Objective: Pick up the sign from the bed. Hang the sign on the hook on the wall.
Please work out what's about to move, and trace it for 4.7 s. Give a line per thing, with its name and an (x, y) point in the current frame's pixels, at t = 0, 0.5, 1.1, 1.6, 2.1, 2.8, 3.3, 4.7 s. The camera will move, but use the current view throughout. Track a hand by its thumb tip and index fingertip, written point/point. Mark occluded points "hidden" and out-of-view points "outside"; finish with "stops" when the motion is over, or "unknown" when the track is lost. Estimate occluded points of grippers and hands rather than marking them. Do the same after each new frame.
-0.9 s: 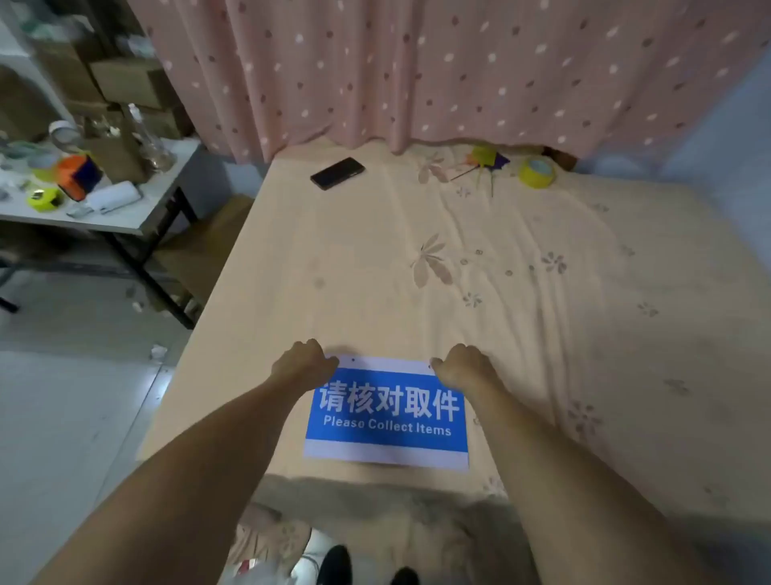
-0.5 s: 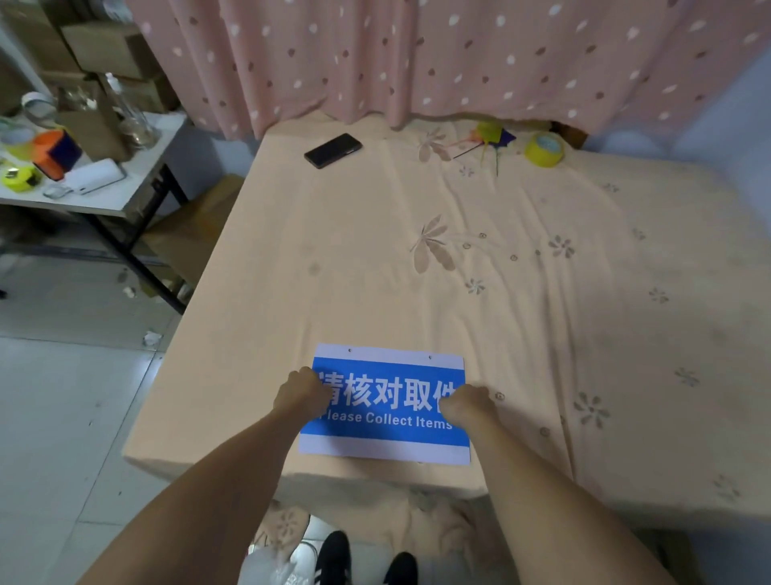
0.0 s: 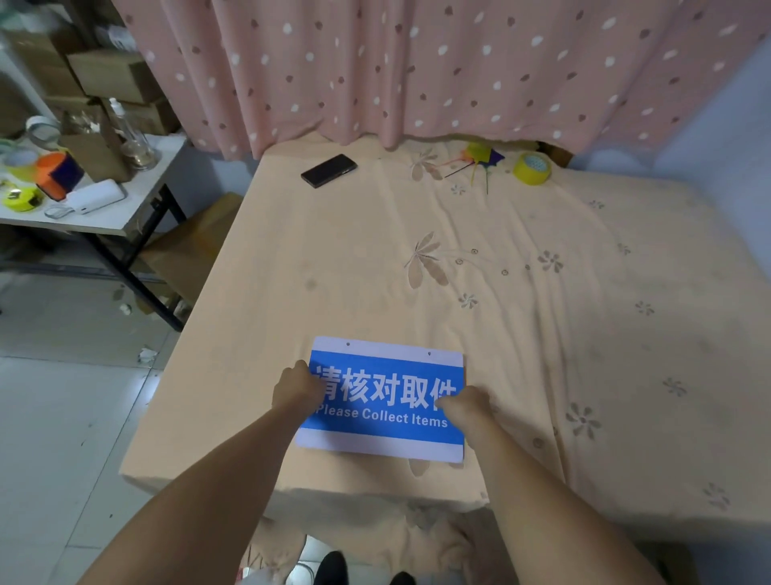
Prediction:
blue and white sign: (383, 398) (423, 191) outside outside hidden hidden hidden hidden
left hand: (311, 378)/(306, 378) (303, 174)/(306, 161) outside outside outside unknown
right hand: (438, 399)/(446, 399) (522, 221)/(537, 210) outside outside unknown

